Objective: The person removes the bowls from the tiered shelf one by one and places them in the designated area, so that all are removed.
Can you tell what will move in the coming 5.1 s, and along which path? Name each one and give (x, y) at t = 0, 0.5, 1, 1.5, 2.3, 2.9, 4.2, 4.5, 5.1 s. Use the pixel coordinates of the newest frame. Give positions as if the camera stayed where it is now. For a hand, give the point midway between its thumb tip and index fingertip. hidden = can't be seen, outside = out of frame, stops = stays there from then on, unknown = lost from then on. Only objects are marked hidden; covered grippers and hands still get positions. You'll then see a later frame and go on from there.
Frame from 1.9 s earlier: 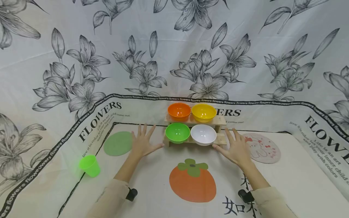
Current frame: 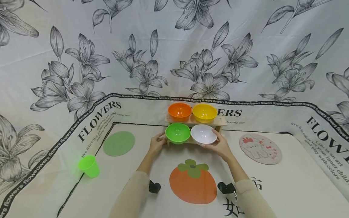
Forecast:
white bowl: (203, 134) (205, 139) (198, 153) (186, 163) (173, 170) stops
right hand: (213, 136) (215, 140) (209, 155) (196, 164) (184, 169) (195, 146) (187, 135) (188, 134) (193, 136)

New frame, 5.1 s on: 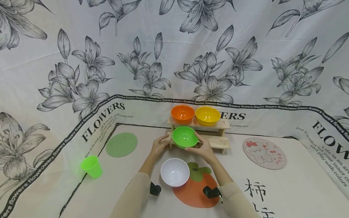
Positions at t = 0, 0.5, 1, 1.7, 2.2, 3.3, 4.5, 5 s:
green bowl: (185, 137) (191, 144) (197, 154) (201, 163) (204, 170) (205, 174) stops
right hand: (195, 139) (201, 145) (208, 156) (212, 165) (215, 171) (220, 165) (223, 117) (217, 116)

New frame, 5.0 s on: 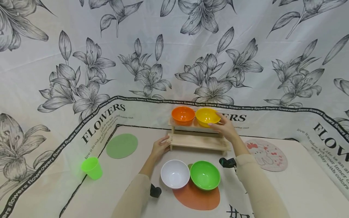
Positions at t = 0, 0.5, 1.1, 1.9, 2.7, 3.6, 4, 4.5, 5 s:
yellow bowl: (208, 117) (209, 117) (211, 119) (216, 130) (228, 146) (235, 164) (237, 171) (237, 176) (237, 179)
right hand: (218, 117) (219, 118) (221, 119) (226, 130) (240, 147) (246, 165) (249, 171) (248, 175) (248, 177)

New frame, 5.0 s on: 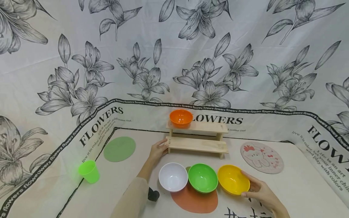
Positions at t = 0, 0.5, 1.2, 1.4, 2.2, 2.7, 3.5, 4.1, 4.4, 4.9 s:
right hand: (245, 179) (245, 180) (246, 159) (241, 151) (218, 127) (208, 121) (196, 117) (192, 119) (193, 120) (197, 122)

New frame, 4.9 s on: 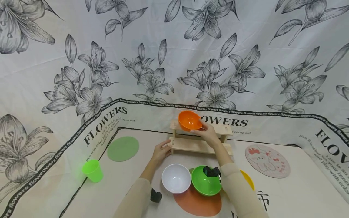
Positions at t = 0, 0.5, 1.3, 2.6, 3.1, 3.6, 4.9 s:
orange bowl: (190, 121) (194, 124) (205, 134) (223, 154) (238, 160) (258, 165) (268, 180)
right hand: (201, 124) (205, 127) (216, 136) (234, 158) (250, 164) (270, 171) (280, 184)

